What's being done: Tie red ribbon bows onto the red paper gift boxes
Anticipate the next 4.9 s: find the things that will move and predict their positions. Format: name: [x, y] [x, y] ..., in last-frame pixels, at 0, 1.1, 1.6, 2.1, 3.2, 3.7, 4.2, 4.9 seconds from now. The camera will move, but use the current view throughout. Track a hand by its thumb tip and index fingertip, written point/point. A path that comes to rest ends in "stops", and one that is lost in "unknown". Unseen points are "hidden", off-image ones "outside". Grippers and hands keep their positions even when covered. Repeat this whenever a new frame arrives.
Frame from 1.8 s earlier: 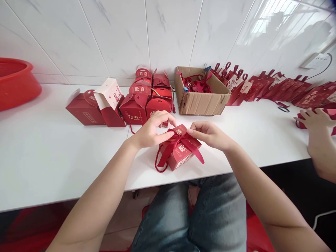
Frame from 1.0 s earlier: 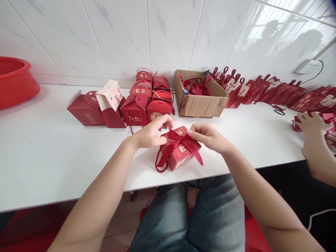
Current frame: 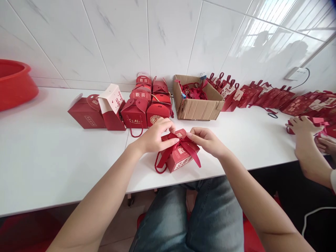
left hand: [177, 140]/[172, 136] [178, 125]/[174, 135] [183, 133]/[172, 141] [183, 133]/[171, 138] [186, 138]/[175, 140] [180, 126]/[179, 136] [183, 132]/[171, 140] [182, 129]/[175, 139]
right hand: [187, 134]/[193, 142] [177, 137]/[189, 145] [178, 142]/[187, 145] [180, 136]/[192, 144] [191, 126]/[199, 141] [182, 133]/[198, 141] [177, 140]/[189, 141] [178, 142]/[191, 141]

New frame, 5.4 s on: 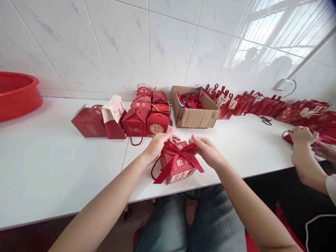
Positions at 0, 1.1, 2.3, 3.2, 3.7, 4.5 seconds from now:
left hand: [175, 128]/[170, 146] [179, 132]/[180, 142] [185, 152]/[178, 149] [187, 153]/[177, 149] [182, 136]/[181, 146] [178, 133]/[170, 146]
right hand: [192, 135]/[193, 150] [188, 149]/[187, 141] [187, 138]/[190, 137] [189, 141]/[193, 139] [190, 134]/[190, 137] [177, 153]/[179, 153]

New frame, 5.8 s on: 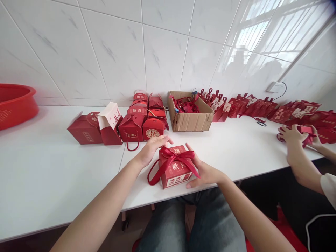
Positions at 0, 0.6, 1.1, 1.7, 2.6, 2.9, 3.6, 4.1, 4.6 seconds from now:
red gift box with ribbon bow: [175, 167] [181, 142] [179, 141] [180, 141] [177, 139] [182, 142] [184, 148] [183, 152] [182, 154]
left hand: [169, 136]/[166, 150] [172, 140]/[173, 129] [181, 153]/[170, 128] [181, 152]/[170, 128] [182, 153]/[167, 130] [183, 155]/[170, 131] [174, 142]/[175, 131] [172, 142]/[171, 139] [171, 143]/[168, 140]
right hand: [192, 189]/[189, 143] [185, 155]/[184, 129] [198, 145]/[193, 130] [195, 131]/[193, 134] [199, 149]/[197, 144] [178, 164]/[192, 145] [176, 163]/[194, 150] [173, 168]/[194, 156] [178, 172]/[198, 156]

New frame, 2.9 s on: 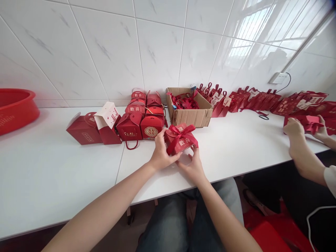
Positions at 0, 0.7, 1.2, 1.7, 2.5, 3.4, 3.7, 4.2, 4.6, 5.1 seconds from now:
red gift box with ribbon bow: [179, 139] [181, 146] [181, 150] [179, 151] [178, 161] [178, 160] [179, 160] [179, 164] [179, 167] [181, 168]
left hand: [180, 153]/[167, 129] [170, 140]/[171, 129] [169, 140]/[166, 137] [168, 141]/[164, 138] [169, 142]/[168, 142] [170, 142]/[168, 142] [168, 143]/[174, 139] [170, 150]/[171, 149] [169, 151]/[168, 152] [170, 138]/[170, 151]
right hand: [176, 161]/[190, 142] [174, 161]/[192, 147] [171, 166]/[192, 153] [175, 170]/[196, 152] [181, 149]/[181, 152] [180, 148]/[181, 151] [193, 145]/[188, 142] [192, 155]/[194, 150] [193, 160]/[198, 156] [197, 149]/[192, 150]

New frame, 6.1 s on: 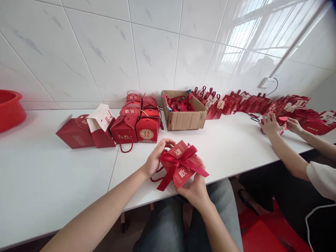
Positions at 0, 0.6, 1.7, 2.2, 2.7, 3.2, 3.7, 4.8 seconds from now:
red gift box with ribbon bow: [180, 165] [204, 149] [247, 125] [230, 121] [216, 118] [218, 117] hidden [219, 117]
left hand: [165, 140]/[174, 145] [168, 143]/[172, 145] [171, 154]/[172, 148] [175, 157]/[178, 149] stops
right hand: [174, 182]/[191, 156] [201, 160]/[216, 148] [221, 142]/[241, 141] unknown

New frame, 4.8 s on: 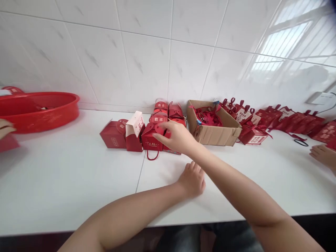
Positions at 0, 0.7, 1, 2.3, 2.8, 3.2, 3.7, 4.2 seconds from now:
red and white gift box with cartoon couple: [135, 132] [148, 133] [220, 152] [208, 148] stops
cardboard box of red ribbons: [213, 125] [213, 125] [213, 125] [213, 125] [215, 117] [214, 114] [216, 112] [212, 117]
right hand: [155, 134]/[158, 126] [166, 118]/[158, 108] [240, 128]/[225, 117] [234, 114]/[226, 111] [212, 115]/[209, 115] [205, 119]/[206, 117] [211, 113]/[209, 112] [236, 97]/[234, 93]

